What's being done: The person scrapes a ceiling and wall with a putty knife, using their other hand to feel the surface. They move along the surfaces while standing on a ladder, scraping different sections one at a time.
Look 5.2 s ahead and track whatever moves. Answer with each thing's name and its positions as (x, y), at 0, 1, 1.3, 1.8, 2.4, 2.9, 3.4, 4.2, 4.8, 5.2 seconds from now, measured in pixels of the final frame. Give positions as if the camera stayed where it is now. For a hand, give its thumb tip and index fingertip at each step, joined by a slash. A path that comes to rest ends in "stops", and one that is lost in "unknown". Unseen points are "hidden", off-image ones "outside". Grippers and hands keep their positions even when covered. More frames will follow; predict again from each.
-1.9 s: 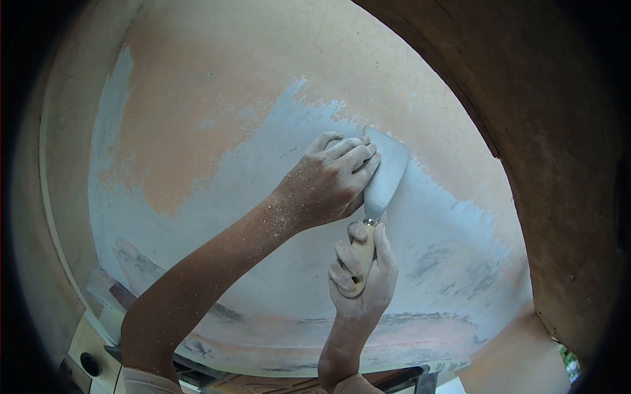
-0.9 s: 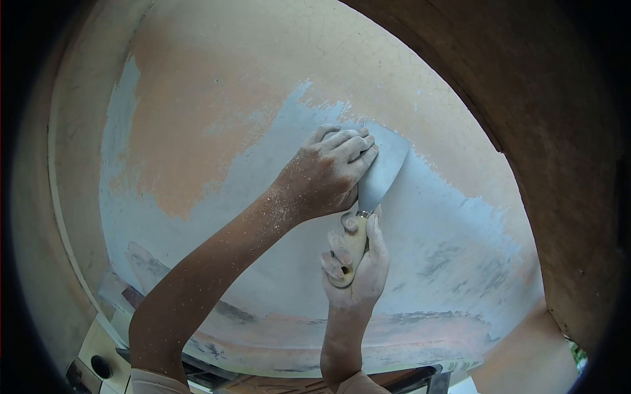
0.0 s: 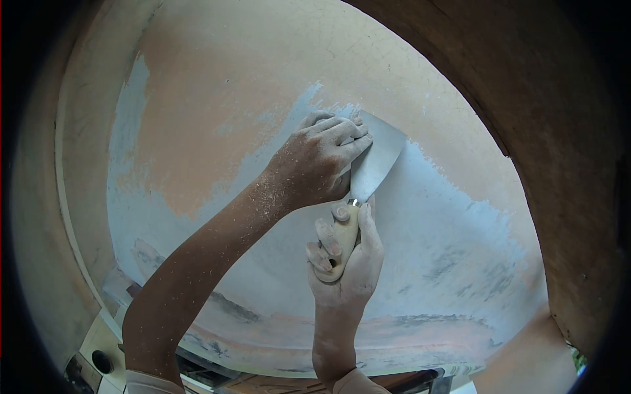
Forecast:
putty knife with cream handle: (359, 193) (344, 207) (345, 204) (356, 170) (341, 163) (324, 196) (327, 190) (346, 168) (331, 166) (315, 198)
left hand: (352, 175)/(365, 148) (337, 171)/(351, 147) (339, 171)/(352, 146) (341, 151)/(352, 123) (328, 141)/(346, 116) (316, 159)/(330, 136) (319, 162)/(331, 138) (334, 143)/(341, 121) (322, 144)/(340, 122) (314, 156)/(335, 136)
right hand: (367, 211)/(356, 198) (354, 213)/(343, 195) (353, 213)/(343, 194) (361, 191)/(351, 179) (346, 185)/(335, 165) (333, 202)/(324, 186) (335, 205)/(323, 187) (352, 190)/(339, 174) (332, 187)/(319, 174) (324, 203)/(314, 198)

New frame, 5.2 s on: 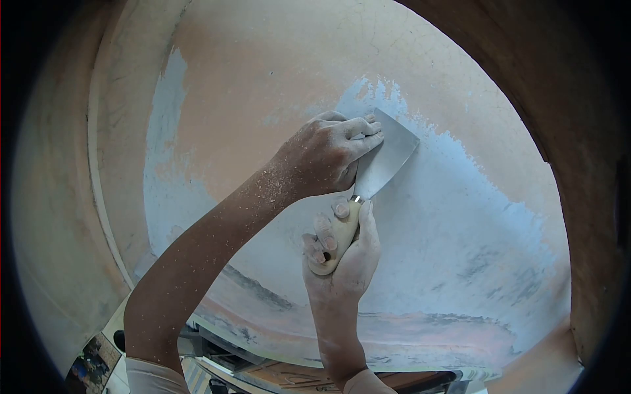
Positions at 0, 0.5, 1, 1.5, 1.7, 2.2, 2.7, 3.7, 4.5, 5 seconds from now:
putty knife with cream handle: (362, 191) (381, 169) (392, 159) (368, 173) (365, 173) (351, 158) (333, 173) (348, 182) (364, 219) (382, 200)
left hand: (360, 150)/(382, 131) (371, 143)/(388, 127) (380, 135)/(396, 115) (363, 129)/(381, 113) (359, 131)/(375, 118) (347, 125)/(364, 112) (336, 138)/(353, 124) (338, 152)/(356, 135) (357, 188)/(387, 162) (375, 176)/(402, 165)
right hand: (371, 197)/(362, 192) (388, 189)/(377, 178) (400, 177)/(388, 170) (378, 180)/(366, 172) (370, 180)/(360, 171) (350, 180)/(339, 173) (335, 186)/(326, 186) (348, 203)/(339, 195) (371, 228)/(361, 218) (388, 217)/(375, 210)

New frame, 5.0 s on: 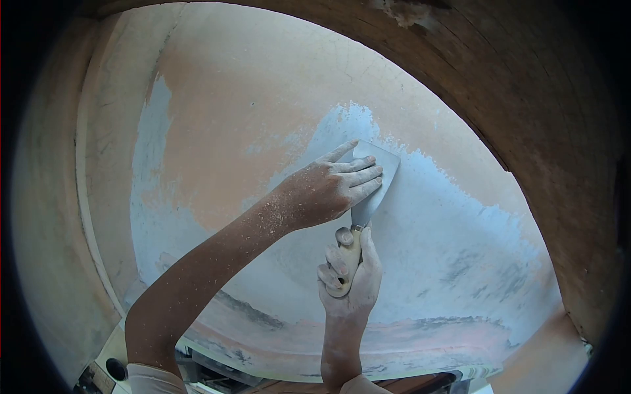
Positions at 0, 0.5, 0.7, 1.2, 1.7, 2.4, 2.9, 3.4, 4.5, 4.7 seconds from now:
putty knife with cream handle: (361, 219) (371, 201) (371, 219) (382, 212) (393, 199) (388, 191) (388, 182) (377, 181) (219, 325) (242, 323)
left hand: (353, 196)/(377, 185) (362, 188)/(388, 174) (363, 191)/(389, 180) (372, 181)/(397, 175) (382, 170)/(402, 167) (377, 161)/(403, 161) (381, 142)/(404, 142) (366, 151)/(396, 151) (187, 310)/(175, 290) (224, 341)/(210, 325)
right hand: (367, 233)/(355, 228) (378, 218)/(366, 216) (382, 223)/(370, 226) (388, 221)/(378, 210) (400, 216)/(390, 205) (393, 208)/(383, 204) (397, 189)/(387, 192) (379, 198)/(371, 184) (230, 341)/(227, 322) (243, 347)/(245, 330)

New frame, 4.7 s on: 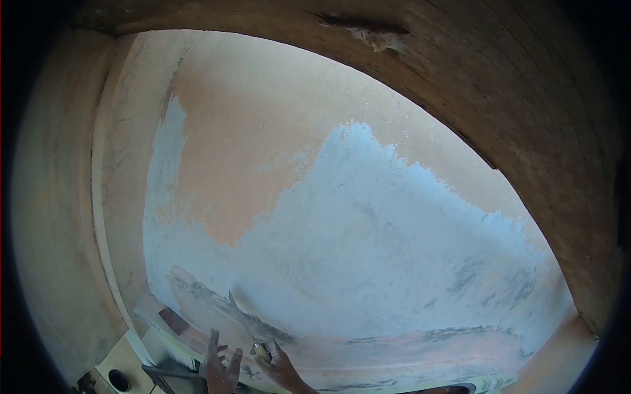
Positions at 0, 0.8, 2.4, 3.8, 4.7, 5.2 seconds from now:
putty knife with cream handle: (251, 335) (231, 343) (224, 382) (221, 389) (215, 376) (241, 382)
left hand: (233, 350)/(219, 335) (241, 360)/(239, 357) outside outside (216, 385)/(230, 389) outside
right hand: (251, 359)/(253, 342) (304, 201)/(325, 162) (391, 233)/(426, 207) (342, 170)/(375, 143) (228, 377)/(224, 363) (241, 385)/(233, 374)

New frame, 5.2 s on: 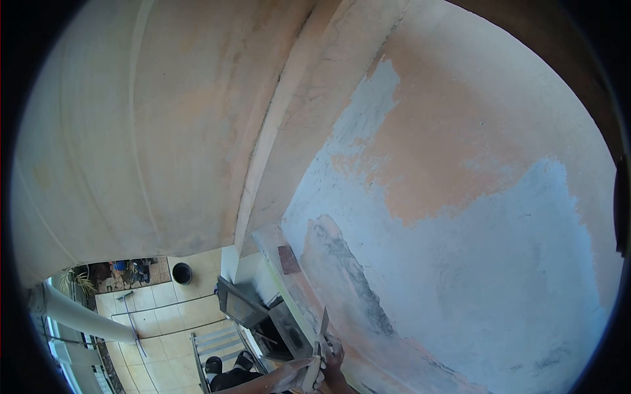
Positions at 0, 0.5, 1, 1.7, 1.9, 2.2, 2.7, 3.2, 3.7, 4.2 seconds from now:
putty knife with cream handle: (319, 347) (384, 320) (429, 297) (425, 300) (425, 301) (424, 303) (422, 294) (430, 269) (401, 149) (398, 108)
left hand: (312, 358)/(324, 368) (329, 292)/(327, 280) (323, 90)/(327, 60) (326, 93)/(332, 79) (324, 94)/(329, 83) (325, 92)/(330, 82) (323, 99)/(330, 92) (324, 99)/(327, 93) (326, 97)/(323, 91) (327, 98)/(321, 92)
right hand: (314, 348)/(318, 336) (379, 311)/(381, 305) (416, 288)/(425, 290) (414, 291)/(424, 294) (413, 290)/(423, 291) (411, 289)/(423, 291) (406, 281)/(423, 278) (407, 261)/(421, 258) (374, 155)/(389, 149) (380, 121)/(388, 115)

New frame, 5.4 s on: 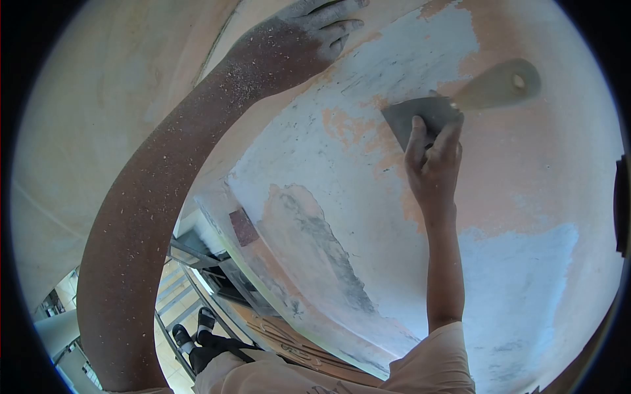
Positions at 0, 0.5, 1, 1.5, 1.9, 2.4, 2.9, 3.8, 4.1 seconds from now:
putty knife with cream handle: (454, 105) (481, 109) (436, 115) (407, 115) (407, 111) (381, 114) (407, 118) (388, 118) (405, 120)
left hand: (338, 43)/(349, 21) (333, 50)/(341, 22) (329, 47)/(337, 24) (321, 47)/(334, 24) (322, 48)/(332, 25) (319, 50)/(327, 28) (314, 50)/(323, 31) (318, 52)/(324, 35) (311, 49)/(310, 41)
right hand: (427, 117)/(443, 106) (426, 118)/(447, 102) (416, 126)/(435, 120) (373, 128)/(393, 113) (374, 124)/(394, 108) (366, 122)/(381, 112) (369, 127)/(392, 106) (361, 134)/(387, 110) (374, 127)/(396, 113)

